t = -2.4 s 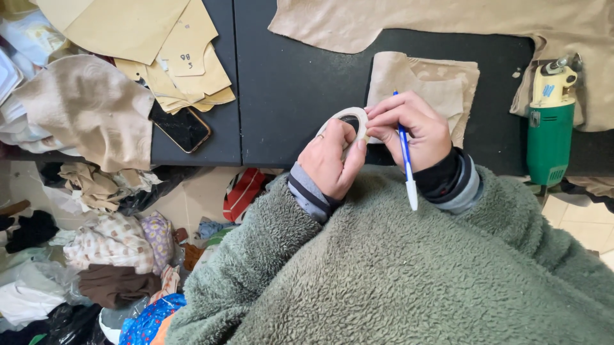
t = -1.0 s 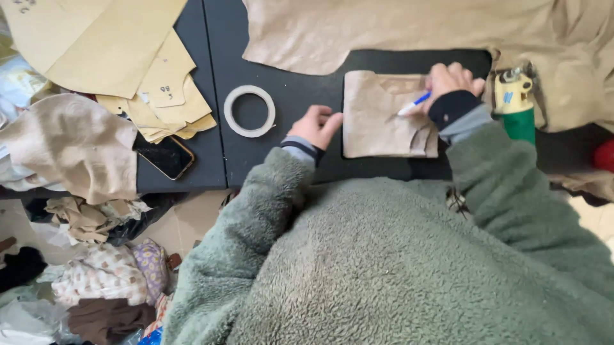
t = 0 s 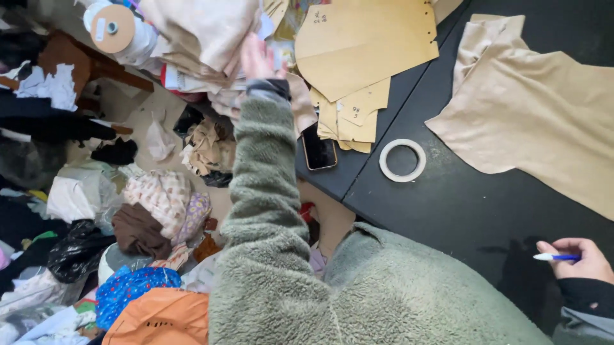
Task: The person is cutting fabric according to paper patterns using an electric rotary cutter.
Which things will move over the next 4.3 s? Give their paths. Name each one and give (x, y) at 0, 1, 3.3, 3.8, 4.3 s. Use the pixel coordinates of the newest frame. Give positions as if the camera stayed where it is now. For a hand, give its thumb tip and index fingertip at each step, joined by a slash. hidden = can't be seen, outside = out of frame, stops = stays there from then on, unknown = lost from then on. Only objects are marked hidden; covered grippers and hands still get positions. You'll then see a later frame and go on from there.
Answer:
blue and white pen: (559, 257) outside stops
folded stack of cut beige fabric: (203, 34) outside stops
green electric rotary cutter: hidden (594, 333) (557, 338) stops
large beige fabric: (537, 115) (597, 216) outside outside (583, 230)
left hand: (251, 37)/(252, 39) (461, 143)/(453, 132) (462, 165)/(452, 164) outside (443, 181)/(434, 177)
right hand: (545, 245)/(562, 253) (529, 340)/outside unknown

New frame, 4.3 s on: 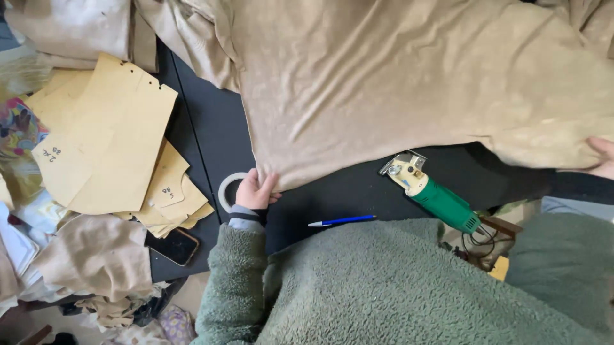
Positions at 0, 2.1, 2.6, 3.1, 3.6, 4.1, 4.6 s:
large beige fabric: (403, 81) (296, 1) (368, 98) (368, 98) (368, 98) (368, 98) (432, 71)
red mate cup with metal straw: (607, 181) (607, 181) (607, 181) (573, 190) (287, 197) (199, 201) (199, 201)
left hand: (273, 175)/(271, 175) (27, 76)/outside (220, 162)/(220, 150) (224, 181)/(221, 166) (174, 213)/(161, 200) (263, 217)/(257, 216) (472, 107)/(495, 47)
right hand: (591, 162)/(600, 144) (593, 112)/(580, 93) (489, 184)/(497, 185) (534, 183)/(579, 192) (290, 215)/(294, 178) (305, 209)/(309, 162) outside

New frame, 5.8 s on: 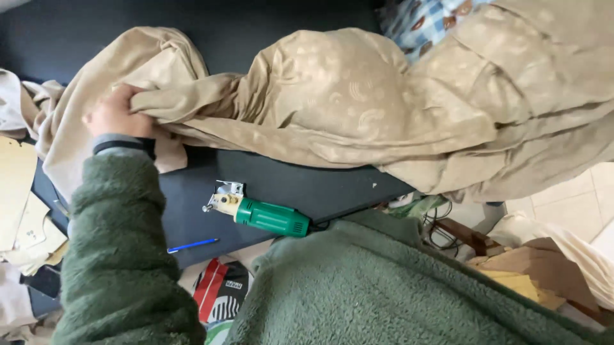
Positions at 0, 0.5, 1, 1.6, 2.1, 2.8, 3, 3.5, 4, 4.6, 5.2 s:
large beige fabric: (317, 105) (294, 114) (281, 130) (257, 123) (243, 132) (229, 167) (235, 177) (248, 178) (245, 158) (270, 158) (276, 160)
left hand: (141, 113)/(145, 95) (157, 191)/(151, 171) (177, 215)/(169, 205) (193, 201)/(183, 185) (149, 221)/(142, 210) (109, 277)/(101, 272) (72, 294)/(50, 300) (56, 318)/(22, 327) (67, 258)/(69, 247) (63, 280)/(65, 263) (85, 281)/(88, 269)
right hand: (517, 105)/(543, 58) (433, 135)/(435, 114) (366, 97)/(368, 82) (266, 152)/(263, 143) (259, 159)/(255, 154) (228, 115)/(209, 111) (255, 106)/(240, 98) (325, 97)/(329, 86) unknown

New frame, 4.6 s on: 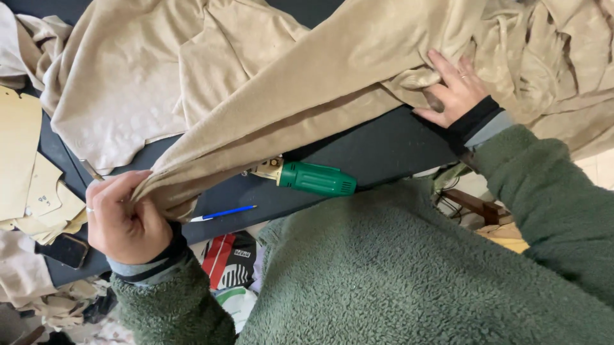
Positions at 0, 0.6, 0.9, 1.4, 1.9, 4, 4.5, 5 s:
large beige fabric: (326, 81) (331, 87) (325, 86) (327, 90) (316, 89) outside outside outside
left hand: (134, 202)/(139, 180) (154, 206)/(159, 191) (173, 207)/(176, 194) (169, 217)/(173, 201) (168, 225)/(175, 201) (366, 157)/(383, 140) (117, 115)/(112, 114) (122, 112)/(112, 114)
right hand: (420, 109)/(435, 94) (529, 39)/(528, 33) (441, 85)/(430, 65) (428, 90)/(421, 94) (413, 71)/(405, 68) unknown

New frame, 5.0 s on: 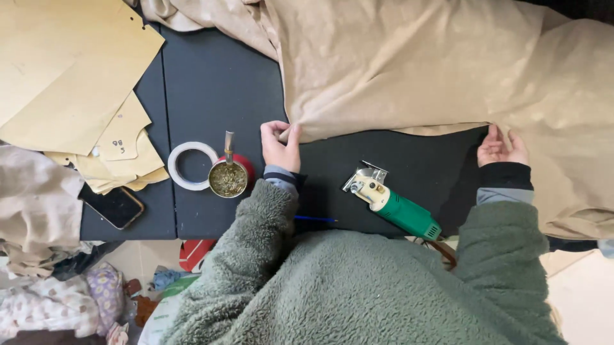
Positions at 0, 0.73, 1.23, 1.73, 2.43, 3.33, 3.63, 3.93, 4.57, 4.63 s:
large beige fabric: (441, 72) (456, 71) (501, 92) (513, 126) (458, 111) (460, 110) (462, 109) (458, 111) (450, 110) (450, 111)
left hand: (297, 129)/(282, 124) (297, 40)/(300, 35) (406, 138)/(409, 119) (362, 44)/(338, 18) (268, 119)/(266, 98) (282, 70)/(265, 64) (285, 88)/(271, 91) (264, 92)/(260, 75) (276, 105)/(266, 96) (273, 101)/(264, 88)

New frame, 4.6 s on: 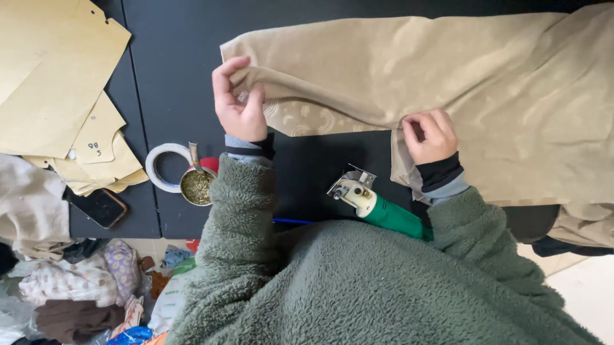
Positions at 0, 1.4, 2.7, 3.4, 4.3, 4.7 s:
large beige fabric: (451, 91) (434, 94) (440, 77) (421, 75) (421, 75) (401, 73)
red mate cup with metal straw: (200, 183) (200, 183) (200, 183) (200, 183) (222, 183) (243, 181)
left hand: (262, 83)/(252, 68) (241, 111)/(240, 110) (237, 36)/(223, 33) (244, 45)/(239, 19) (204, 193)/(219, 173) (240, 95)/(232, 93)
right hand: (405, 123)/(410, 123) (476, 155)/(470, 148) (450, 9)/outside (436, 34)/(448, 6) (247, 201)/(238, 156) (269, 132)/(266, 122)

